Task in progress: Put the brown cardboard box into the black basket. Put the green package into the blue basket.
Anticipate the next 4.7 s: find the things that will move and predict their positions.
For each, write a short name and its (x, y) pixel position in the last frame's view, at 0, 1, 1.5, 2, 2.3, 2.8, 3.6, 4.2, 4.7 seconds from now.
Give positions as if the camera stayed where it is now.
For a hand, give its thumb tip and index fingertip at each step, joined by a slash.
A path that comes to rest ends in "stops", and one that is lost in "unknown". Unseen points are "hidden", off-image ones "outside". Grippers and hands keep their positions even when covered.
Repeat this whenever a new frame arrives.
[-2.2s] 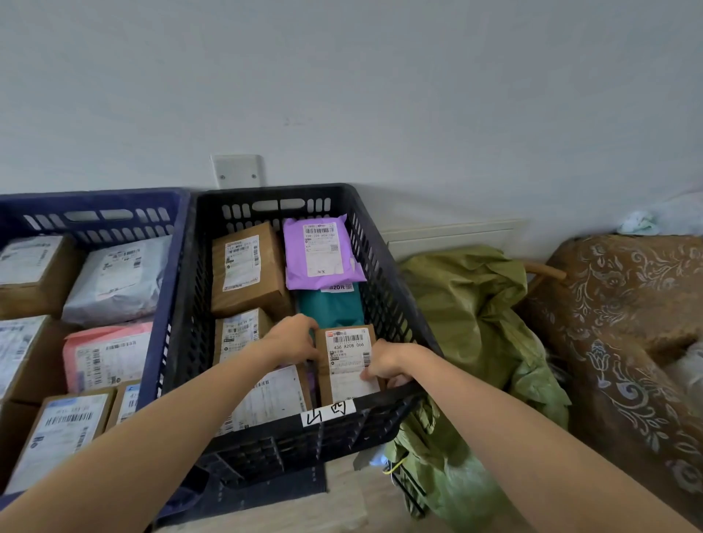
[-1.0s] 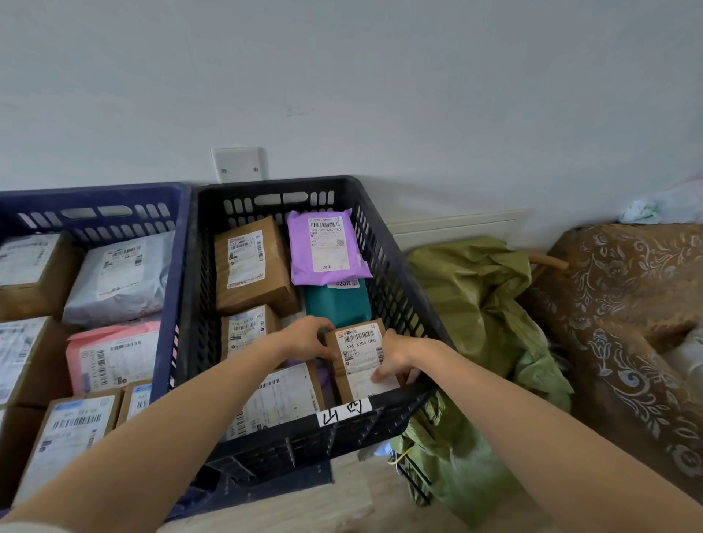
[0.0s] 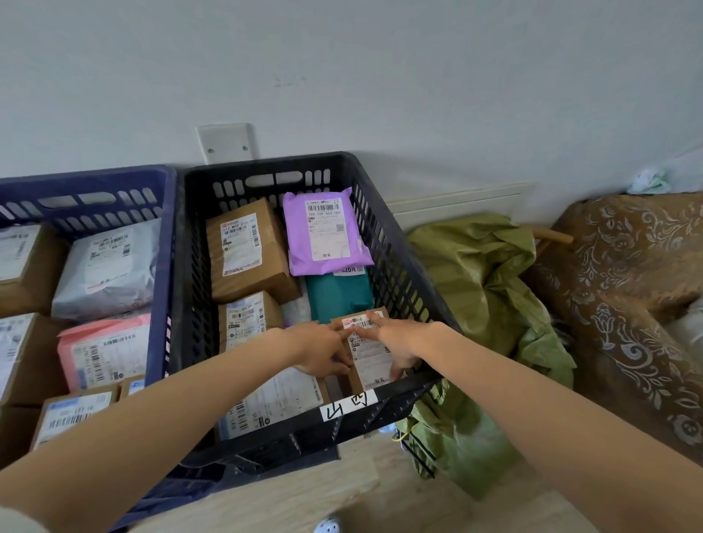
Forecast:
small brown cardboard box with red-logo label: (368, 352) (383, 397) (398, 440) hidden hidden hidden hidden hidden hidden
left hand: (348, 366)/(354, 361) (292, 367)/(293, 331) outside unknown
right hand: (401, 367)/(350, 322) (325, 355)/(320, 314) (99, 511)/(96, 456) outside outside outside outside outside outside

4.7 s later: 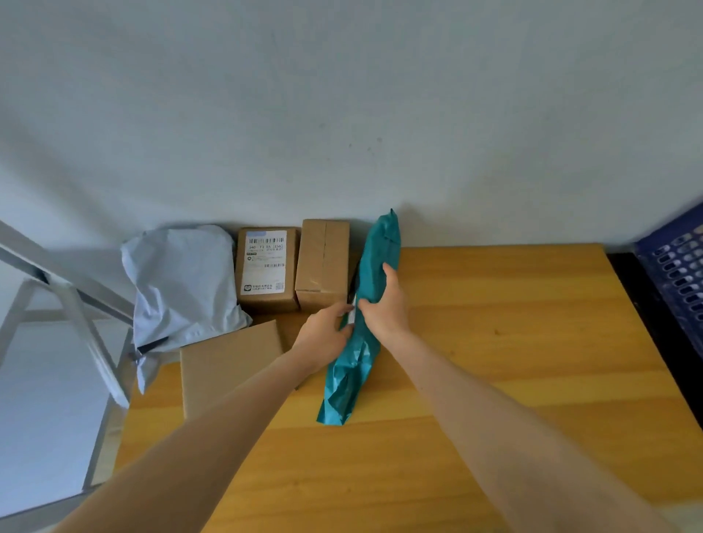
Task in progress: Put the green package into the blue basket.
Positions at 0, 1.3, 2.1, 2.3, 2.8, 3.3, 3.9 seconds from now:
long green plastic package: (364, 319) (477, 432) outside outside outside outside outside
left hand: (350, 322)/(354, 301) (470, 446)/(433, 390) outside/(528, 506) outside outside outside outside
right hand: (361, 297)/(386, 260) (550, 446)/(561, 387) outside outside outside outside outside

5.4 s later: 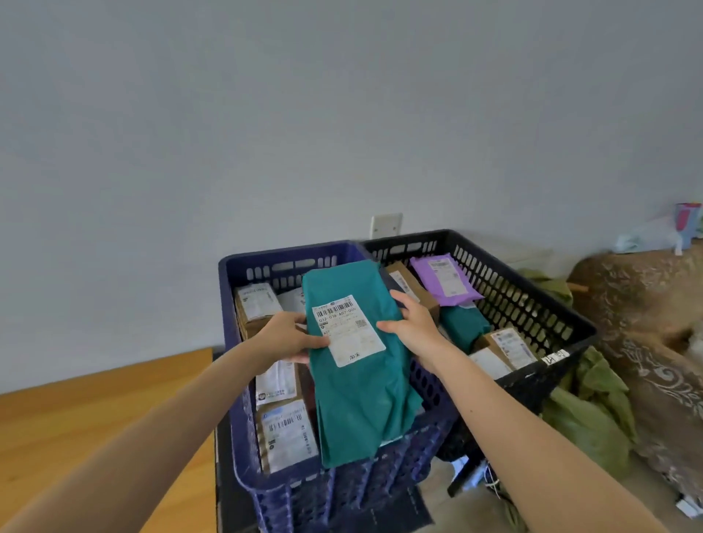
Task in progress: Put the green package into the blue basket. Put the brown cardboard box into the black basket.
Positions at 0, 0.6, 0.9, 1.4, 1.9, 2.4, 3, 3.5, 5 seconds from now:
long green plastic package: (357, 358) (351, 319) (349, 319) (352, 322) (355, 318) outside stops
left hand: (329, 341)/(323, 328) (328, 329)/(316, 317) (328, 327)/(303, 304) (335, 328)/(310, 307) (329, 325)/(312, 305) (248, 287)/(241, 270) outside outside outside
right hand: (376, 324)/(387, 292) (342, 310)/(344, 287) (342, 313)/(339, 289) (331, 315)/(337, 286) (333, 309)/(338, 284) (263, 288)/(265, 265) outside outside outside

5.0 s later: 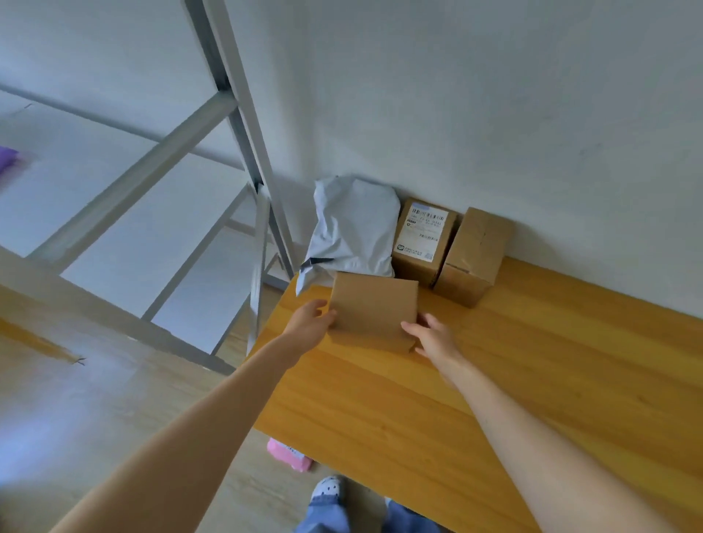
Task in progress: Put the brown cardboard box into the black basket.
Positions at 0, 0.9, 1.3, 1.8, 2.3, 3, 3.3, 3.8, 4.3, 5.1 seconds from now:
brown cardboard box with blue-marked label: (373, 312) (440, 303) (547, 358) (610, 412) (664, 395) (645, 309) outside (683, 365) outside outside
left hand: (333, 307)/(324, 298) (393, 252)/(398, 268) (464, 287)/(473, 312) (520, 326)/(546, 354) (621, 376)/(575, 327) (603, 351)/(540, 238) (624, 366)/(568, 275) (605, 340)/(609, 297) (673, 408)/(685, 348) outside
right hand: (401, 322)/(410, 312) (472, 334)/(481, 320) (617, 385)/(598, 377) (663, 468)/(679, 448) outside (658, 361)/(697, 356) (680, 367)/outside outside outside outside

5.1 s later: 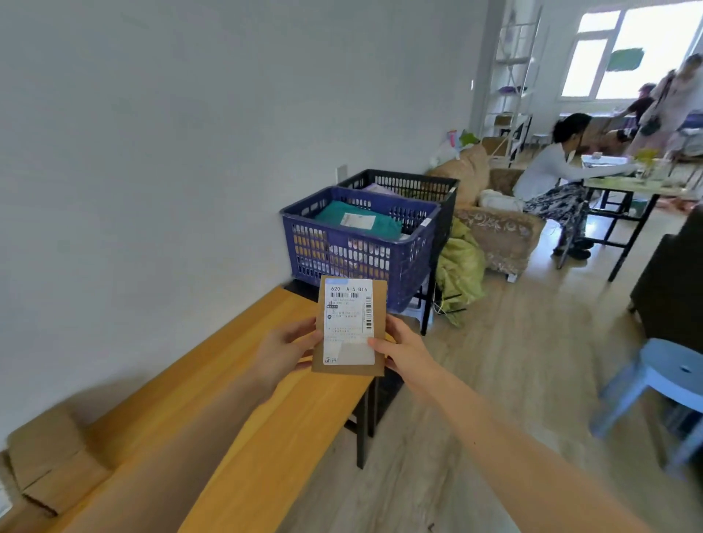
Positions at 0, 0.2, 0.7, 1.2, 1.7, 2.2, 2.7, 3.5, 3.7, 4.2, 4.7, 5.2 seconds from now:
brown cardboard box with blue-marked label: (349, 325) (401, 302) (491, 261) (496, 229) (490, 197) (473, 167) (450, 161) (415, 177) (411, 181) (411, 182) (410, 188) (411, 192)
left hand: (321, 329)/(319, 315) (378, 302)/(372, 293) (470, 260)/(471, 254) (479, 227)/(479, 225) (479, 194)/(474, 192) (465, 169)/(458, 165) (444, 165)/(430, 159) (403, 177)/(395, 178) (402, 182)/(392, 183) (404, 185)/(398, 189) (408, 194)/(394, 197) (410, 199)/(394, 191)
right hand: (366, 339)/(374, 310) (415, 314)/(420, 292) (507, 269)/(505, 251) (511, 234)/(509, 223) (501, 200)/(500, 192) (479, 170)/(475, 164) (455, 167)/(446, 162) (420, 179)/(413, 176) (416, 181)/(411, 178) (410, 179)/(405, 172) (406, 185)/(399, 178) (408, 190)/(399, 186)

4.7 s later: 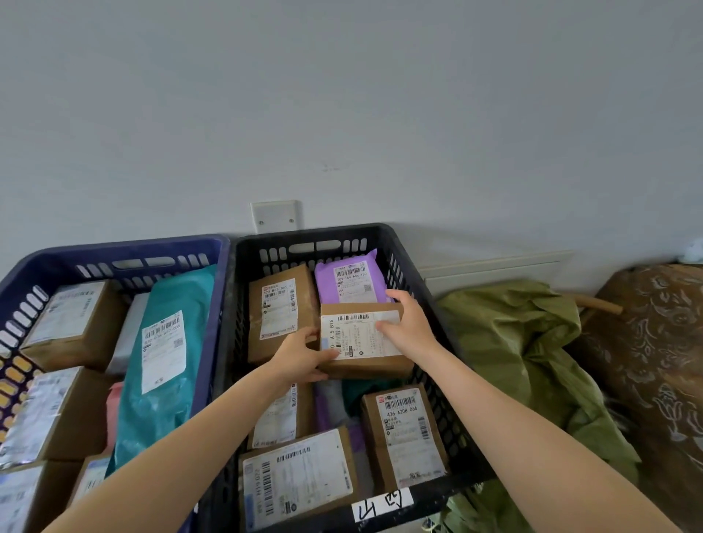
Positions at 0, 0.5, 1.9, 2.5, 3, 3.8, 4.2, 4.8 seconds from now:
brown cardboard box with blue-marked label: (364, 339) (364, 349) (370, 352) (390, 355) (390, 355) hidden hidden hidden
left hand: (338, 353)/(322, 331) (343, 366)/(338, 315) (354, 375)/(348, 321) (299, 366)/(289, 327) (38, 449)/(30, 401) outside outside outside
right hand: (377, 321)/(384, 291) (377, 334)/(372, 310) (375, 364)/(376, 323) (339, 357)/(333, 322) (136, 408)/(131, 367) outside outside outside

